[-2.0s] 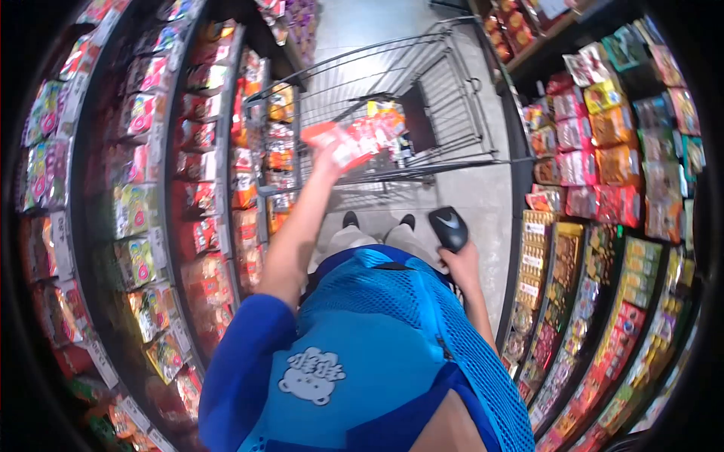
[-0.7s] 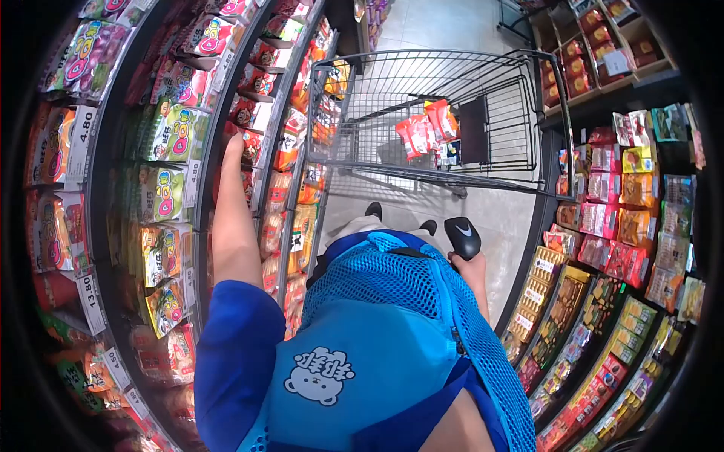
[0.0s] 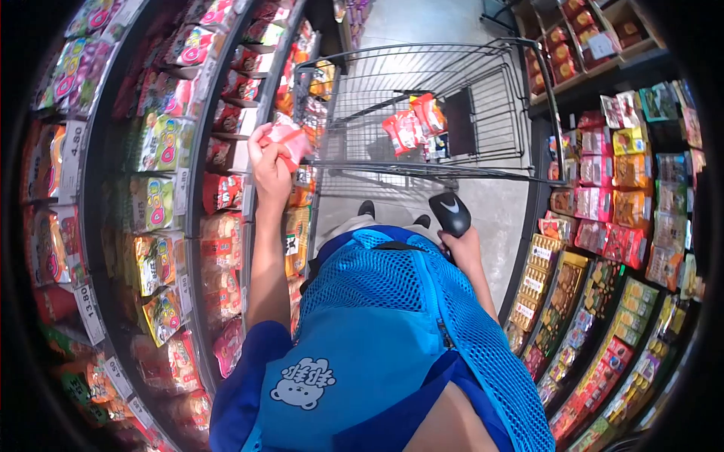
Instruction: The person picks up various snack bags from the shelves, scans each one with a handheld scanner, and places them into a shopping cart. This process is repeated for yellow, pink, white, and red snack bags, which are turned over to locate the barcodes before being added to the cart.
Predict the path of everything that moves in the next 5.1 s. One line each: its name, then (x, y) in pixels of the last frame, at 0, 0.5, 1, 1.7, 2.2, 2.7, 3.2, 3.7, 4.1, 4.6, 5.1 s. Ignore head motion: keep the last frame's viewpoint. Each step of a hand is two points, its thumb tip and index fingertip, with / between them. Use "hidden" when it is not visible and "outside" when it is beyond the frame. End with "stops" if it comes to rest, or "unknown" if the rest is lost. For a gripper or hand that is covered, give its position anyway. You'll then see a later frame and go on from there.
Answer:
black handheld barcode scanner: (450, 214) (466, 166) (448, 208) (419, 186) (464, 226) (466, 225) (427, 202) (427, 154) (424, 137) (446, 145) (446, 187)
small pink and red snack bag: (285, 144) (396, 168) (356, 131) (341, 124) (389, 117) (422, 163) stops
small orange-red and white snack bag: (223, 193) (223, 193) (223, 193) (223, 193) (223, 193) (223, 193) (230, 187) (331, 172) (366, 148) (368, 126) (361, 113)
left hand: (277, 152)/(286, 154) (369, 138)/(366, 155) (328, 100)/(330, 110) (318, 95)/(322, 106) (386, 109)/(392, 113) (327, 161)/(327, 153) (225, 192)/(224, 193) (293, 152)/(289, 164) (323, 114)/(339, 109) (360, 110)/(365, 99) (385, 101)/(384, 90)
right hand: (442, 235)/(444, 229) (453, 185)/(450, 167) (449, 230)/(455, 219) (421, 218)/(423, 193) (457, 248)/(462, 234) (459, 243)/(463, 238) (426, 224)/(431, 211) (414, 183)/(417, 169) (405, 165)/(409, 144) (435, 173)/(440, 159) (451, 212)/(450, 200)

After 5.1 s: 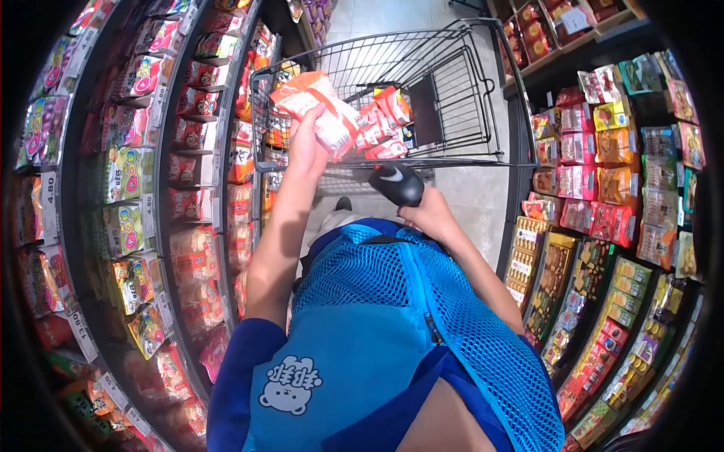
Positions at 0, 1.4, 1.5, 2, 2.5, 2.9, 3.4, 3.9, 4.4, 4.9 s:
black handheld barcode scanner: (397, 184) (452, 168) (445, 171) (445, 226) (439, 265) (433, 285) (432, 296) (433, 295) (434, 322) (447, 358)
black wire shopping cart: (393, 104) (391, 124) (390, 133) (386, 168) (385, 189) (394, 193) stops
small orange-red and white snack bag: (318, 113) (392, 235) stops
red-edged clear rice cracker bag: hidden hidden hidden (203, 306) (203, 306) (203, 306) (197, 308) (221, 292) (316, 391) (366, 366)
left hand: (320, 105)/(321, 92) (390, 169)/(376, 172) (390, 184)/(378, 180) (353, 249)/(340, 238) (336, 279)/(324, 265) (192, 278)/(189, 283) (183, 269)/(190, 277) (217, 319)/(209, 313) (275, 390)/(284, 388) (340, 356)/(357, 339)
right hand: (403, 209)/(403, 197) (453, 190)/(454, 176) (449, 193)/(449, 179) (447, 245)/(448, 229) (433, 284)/(439, 273) (427, 301)/(433, 292) (428, 310)/(435, 300) (429, 311)/(436, 298) (426, 338)/(430, 324) (429, 373)/(437, 358)

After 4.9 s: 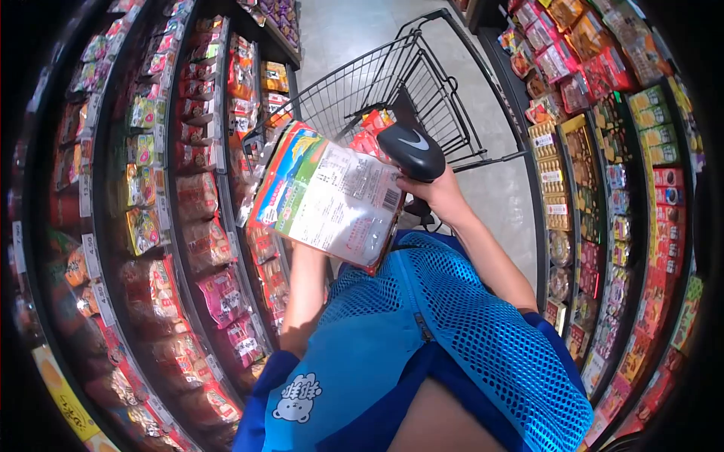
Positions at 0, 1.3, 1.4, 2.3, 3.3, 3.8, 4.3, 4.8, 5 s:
black handheld barcode scanner: (412, 151) (413, 183) (417, 184) (440, 203) (401, 207) (377, 178) (351, 171) (365, 166) (417, 159)
red-edged clear rice cracker bag: (326, 198) (303, 154) (303, 157) (338, 133) stops
red-edged clear rice cracker bag: (208, 243) (208, 243) (208, 243) (208, 243) (214, 237) (258, 193) (344, 206) (328, 188) (302, 176)
left hand: (292, 182)/(309, 163) (319, 177)/(297, 166) (320, 177)/(300, 168) (311, 223)/(300, 222) (217, 247)/(207, 248) (217, 219)/(224, 204) (302, 193)/(317, 182) (306, 209)/(305, 196) (280, 204)/(280, 193)
right hand: (401, 184)/(401, 156) (424, 213)/(420, 201) (428, 213)/(425, 201) (443, 225)/(443, 223) (404, 229)/(407, 215) (376, 203)/(374, 193) (344, 205)/(344, 176) (372, 198)/(374, 173) (418, 186)/(421, 169)

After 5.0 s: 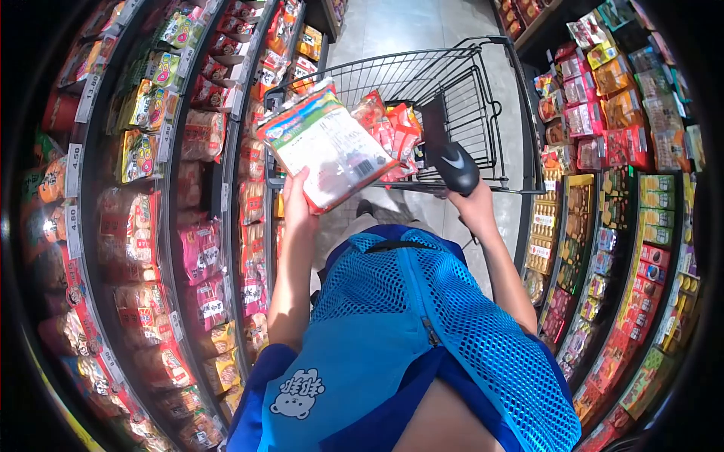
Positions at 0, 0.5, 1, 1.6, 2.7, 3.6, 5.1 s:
black handheld barcode scanner: (455, 167) (408, 184) (429, 192) (465, 231) (441, 240) (333, 259) (396, 276)
red-edged clear rice cracker bag: (325, 147) (303, 121) (314, 132) (393, 132) stops
pink and white snack bag: (201, 251) (201, 251) (201, 251) (201, 251) (246, 278) (289, 251) (280, 198)
left hand: (306, 169)/(306, 157) (298, 150)/(291, 135) (314, 149)/(311, 143) (341, 150)/(323, 146) (222, 288)/(221, 288) (268, 286)/(267, 268) (275, 222)/(259, 209)
right hand: (449, 193)/(455, 178) (414, 208)/(413, 200) (431, 221)/(430, 206) (458, 251)/(457, 250) (439, 259)/(439, 259) (325, 284)/(326, 263) (394, 300)/(397, 290)

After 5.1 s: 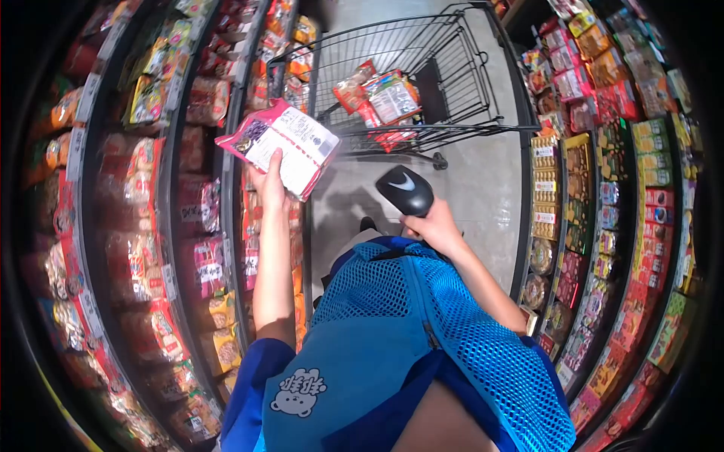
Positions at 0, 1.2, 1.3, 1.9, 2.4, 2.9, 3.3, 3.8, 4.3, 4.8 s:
black handheld barcode scanner: (405, 191) (409, 197) (405, 202) (357, 190) (363, 154) (397, 150) (413, 185) (349, 191) (471, 212) (498, 202)
pink and white snack bag: (283, 147) (391, 97) stops
pink and white snack bag: (207, 266) (209, 260) (211, 258) (259, 265) (305, 196) (280, 159) (252, 158) (253, 165) (338, 108) (385, 207)
left hand: (280, 150)/(263, 143) (200, 285)/(198, 296) (199, 285)/(199, 287) (171, 273)/(185, 272) (256, 234)/(277, 206) (268, 205)/(258, 188) (249, 202)/(229, 187) (258, 205)/(235, 191) (340, 115)/(334, 108) (388, 132)/(377, 132)
right hand: (406, 219)/(408, 208) (414, 219)/(412, 218) (410, 224)/(408, 224) (357, 217)/(354, 204) (348, 190)/(349, 160) (394, 181)/(397, 166) (419, 208)/(421, 198) (359, 224)/(357, 215) (464, 234)/(464, 233) (491, 221)/(490, 215)

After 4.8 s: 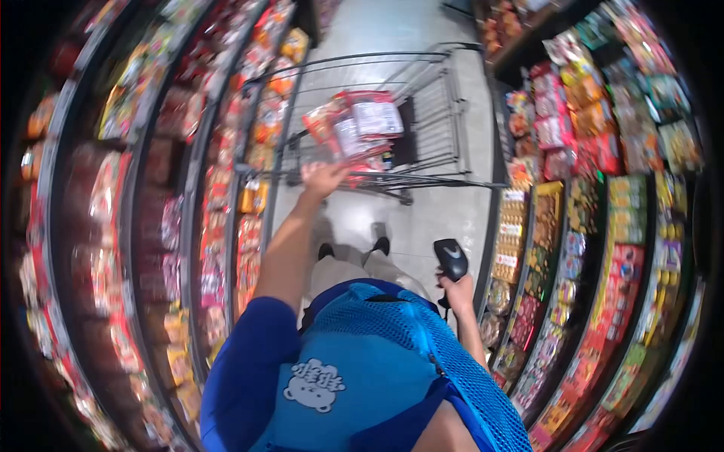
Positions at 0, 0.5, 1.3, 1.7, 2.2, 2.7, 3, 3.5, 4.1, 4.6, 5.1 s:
black handheld barcode scanner: (451, 259) (404, 213) (385, 316) (379, 329) (368, 340) (362, 366) (368, 367) (401, 375) (298, 399) (277, 439) (389, 406)
black wire shopping cart: (373, 122) (371, 156) (359, 226) (353, 234) stops
yellow snack bag: (177, 363) (177, 363) (177, 363) (177, 363) (177, 365) (192, 380) (186, 401) (211, 392) (211, 379) (215, 384) (287, 323)
left hand: (350, 174)/(340, 171) (345, 240)/(341, 229) (290, 336)/(277, 325) (271, 340)/(250, 331) (177, 372)/(172, 377) (196, 394)/(187, 394) (171, 417)/(166, 411) (193, 381)/(195, 385) (196, 370)/(203, 375) (202, 375)/(209, 379) (260, 323)/(260, 319)
right hand: (442, 277)/(442, 270) (403, 236)/(406, 227) (386, 333)/(387, 319) (379, 343)/(381, 336) (364, 355)/(369, 346) (359, 378)/(363, 375) (365, 381)/(369, 375) (395, 387)/(399, 382) (309, 412)/(307, 406) outside/(281, 444) (380, 417)/(380, 415)

